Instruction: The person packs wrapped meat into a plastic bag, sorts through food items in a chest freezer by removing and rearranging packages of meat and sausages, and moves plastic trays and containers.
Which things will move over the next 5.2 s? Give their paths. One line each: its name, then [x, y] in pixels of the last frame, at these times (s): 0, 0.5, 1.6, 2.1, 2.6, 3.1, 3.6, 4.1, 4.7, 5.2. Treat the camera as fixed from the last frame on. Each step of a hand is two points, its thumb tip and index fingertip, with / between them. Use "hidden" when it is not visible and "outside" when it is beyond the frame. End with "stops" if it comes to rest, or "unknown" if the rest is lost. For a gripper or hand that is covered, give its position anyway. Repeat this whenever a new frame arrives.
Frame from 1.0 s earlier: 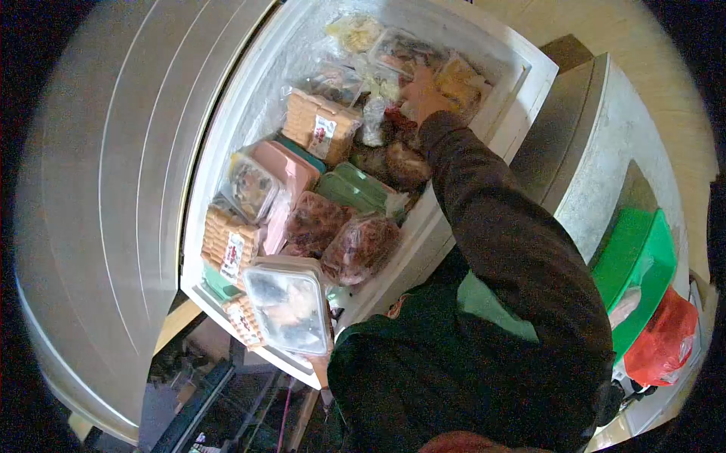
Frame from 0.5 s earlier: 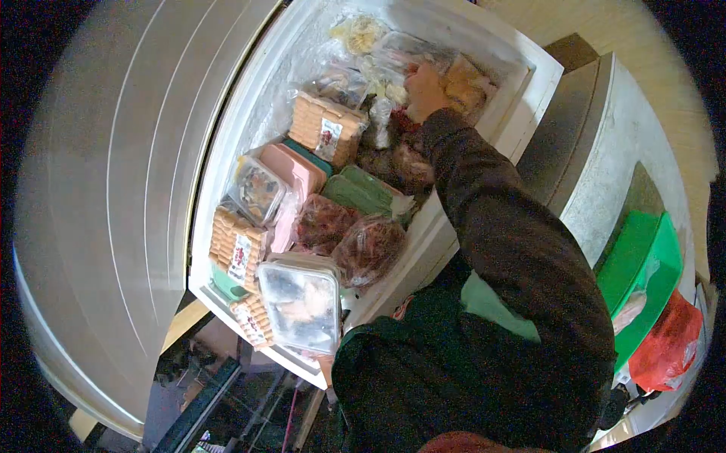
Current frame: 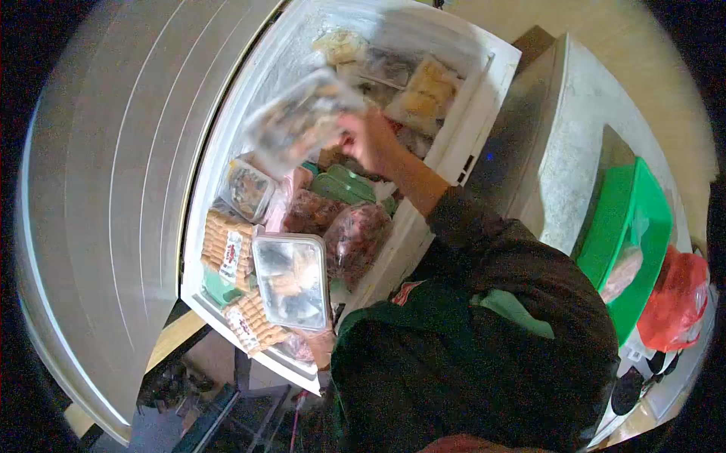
stack of clear lidded food containers: [292, 281] [307, 311] [542, 242] [554, 228] [566, 213] stops
clear lidded container of mixed frozen pieces: [304, 119] [298, 279] [582, 229] [581, 228] [592, 218] stops
clear lidded container of dark frozen pieces: [385, 69] [385, 69] [385, 69] [385, 69] [385, 69] [385, 69] [390, 67] [375, 71] [282, 217] [308, 212]
clear bag of red meat: [357, 240] [357, 240] [357, 240] [357, 240] [357, 240] [362, 239] [356, 228] [357, 224] [367, 213] [367, 213]
left hand: [282, 311]/[290, 292] [283, 321]/[289, 298] [547, 249]/[554, 235] [532, 240]/[529, 227] [415, 238]/[405, 217] [365, 254]/[358, 240] [329, 252]/[326, 242] [324, 231]/[323, 224] [274, 245]/[284, 239] [293, 243]/[299, 242]
right hand: [334, 126]/[331, 115] [323, 275]/[314, 237] [601, 230]/[601, 207] [609, 228]/[606, 204] [540, 300]/[545, 279] [370, 153]/[370, 137] [372, 83]/[375, 84] [379, 80]/[381, 82] [304, 129]/[306, 138] [376, 85]/[385, 72]

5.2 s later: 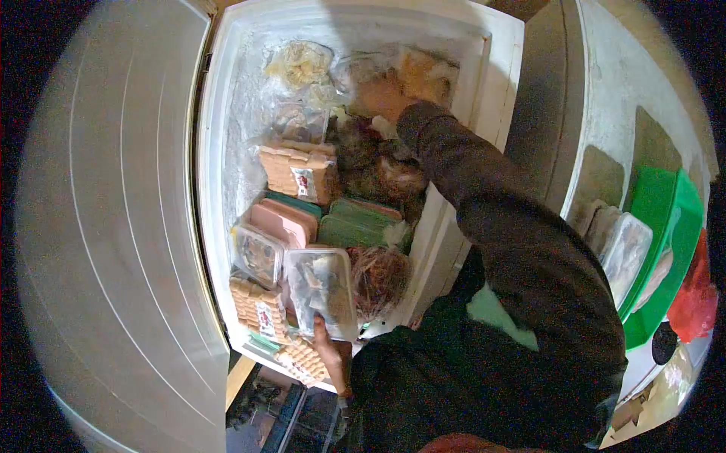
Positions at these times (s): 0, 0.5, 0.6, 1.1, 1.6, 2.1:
clear lidded container of dark frozen pieces: [321, 292] [335, 291] [330, 293] [341, 291] [341, 287] [346, 284]
small plastic bag of pale yellow food: [326, 96] [320, 95] [330, 97] [333, 99] [335, 80] [311, 81]
left hand: [316, 323]/[322, 309] [326, 322]/[331, 311] [324, 317]/[334, 307] [330, 319]/[338, 303] [334, 321]/[340, 308] [339, 312]/[342, 303]
right hand: [351, 104]/[357, 82] [308, 97]/[317, 88] [305, 79]/[312, 73] [317, 78]/[317, 78] [337, 53]/[340, 46] [316, 71]/[313, 50]

